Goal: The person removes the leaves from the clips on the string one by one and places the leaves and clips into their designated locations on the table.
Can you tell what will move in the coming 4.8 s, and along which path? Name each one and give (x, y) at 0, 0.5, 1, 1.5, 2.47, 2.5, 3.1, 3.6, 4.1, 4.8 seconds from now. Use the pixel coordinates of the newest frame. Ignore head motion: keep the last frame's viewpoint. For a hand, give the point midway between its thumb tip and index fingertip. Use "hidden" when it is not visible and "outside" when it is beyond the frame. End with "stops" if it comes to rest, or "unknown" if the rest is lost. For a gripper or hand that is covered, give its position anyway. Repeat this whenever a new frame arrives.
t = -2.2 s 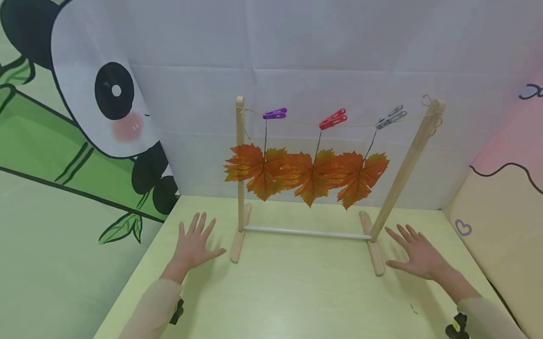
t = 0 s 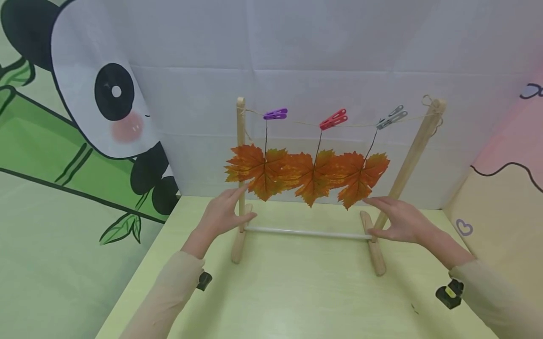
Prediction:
left hand: (246, 199) (253, 190) (260, 182) (263, 167) (261, 143) (261, 143) (260, 137) stops
right hand: (357, 215) (354, 207) (348, 200) (345, 194) (335, 185) (334, 185) (327, 171) (313, 146) (292, 125) (278, 116)

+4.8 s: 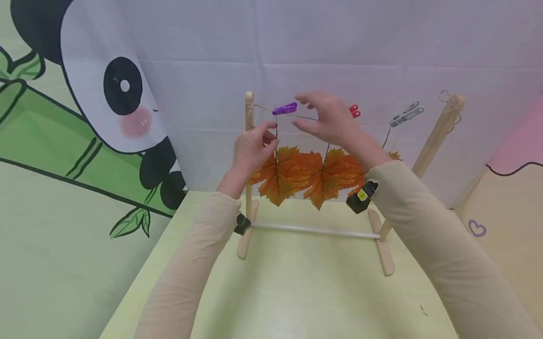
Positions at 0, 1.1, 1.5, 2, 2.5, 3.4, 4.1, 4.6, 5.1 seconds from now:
orange maple leaf: (277, 174) (271, 173) (269, 175) (265, 180) (262, 186) (256, 199) (251, 210) (245, 220) (233, 238)
purple clothespin: (285, 109) (284, 111) (284, 103) (284, 113) (288, 126) (309, 155) (327, 176) (337, 191) (348, 205)
left hand: (270, 133) (267, 134) (266, 137) (262, 142) (259, 148) (252, 163) (248, 175) (241, 187) (233, 199)
right hand: (286, 112) (278, 113) (278, 105) (278, 114) (283, 128) (302, 157) (323, 178) (331, 193) (341, 207)

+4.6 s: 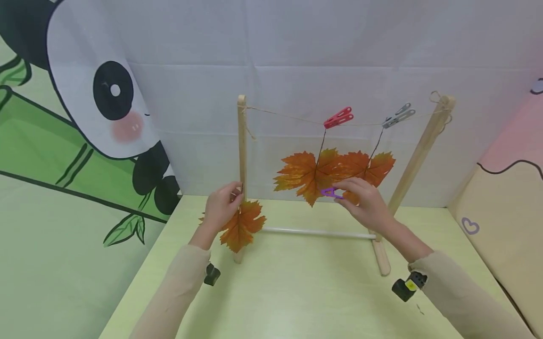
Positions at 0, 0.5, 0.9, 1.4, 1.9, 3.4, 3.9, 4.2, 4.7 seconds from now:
orange maple leaf: (240, 224) (229, 242) (218, 258) (209, 270) (202, 274) (205, 290) stops
purple clothespin: (332, 193) (343, 206) (349, 217) (354, 231) (361, 243) (360, 267) (366, 271) (367, 275) (369, 279)
left hand: (236, 190) (228, 203) (222, 211) (215, 224) (209, 227) (212, 252) (213, 256) stops
right hand: (326, 195) (337, 209) (343, 219) (348, 232) (354, 244) (355, 267) (359, 271) (361, 274) (363, 279)

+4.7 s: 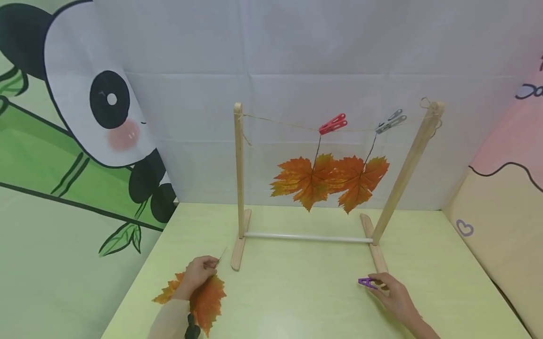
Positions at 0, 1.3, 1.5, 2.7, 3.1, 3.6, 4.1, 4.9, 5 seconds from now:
orange maple leaf: (203, 299) (206, 294) (207, 293) (206, 294) (207, 292) (188, 284) stops
left hand: (210, 265) (214, 262) (214, 262) (215, 262) (214, 262) (214, 255) (233, 245) (253, 237) (255, 236)
right hand: (361, 283) (359, 281) (359, 281) (359, 281) (360, 281) (360, 280) (365, 270) (355, 249) (355, 247)

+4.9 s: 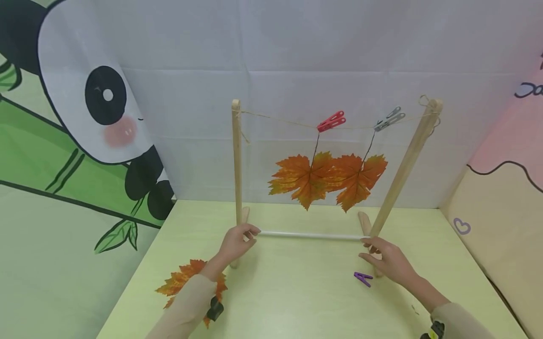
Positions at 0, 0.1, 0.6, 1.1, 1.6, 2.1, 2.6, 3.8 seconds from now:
left hand: (250, 236) (252, 235) (266, 227) (281, 220) (285, 211) (291, 198) (292, 184) (310, 149)
right hand: (353, 248) (353, 246) (348, 237) (343, 220) (345, 205) (345, 195) (348, 182) (342, 165)

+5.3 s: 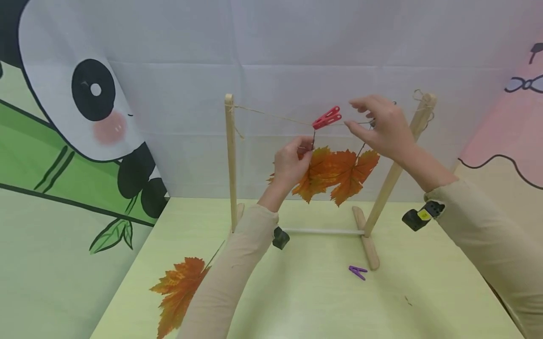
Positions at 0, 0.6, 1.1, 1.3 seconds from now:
right hand: (340, 115) (330, 115) (330, 119) (331, 120)

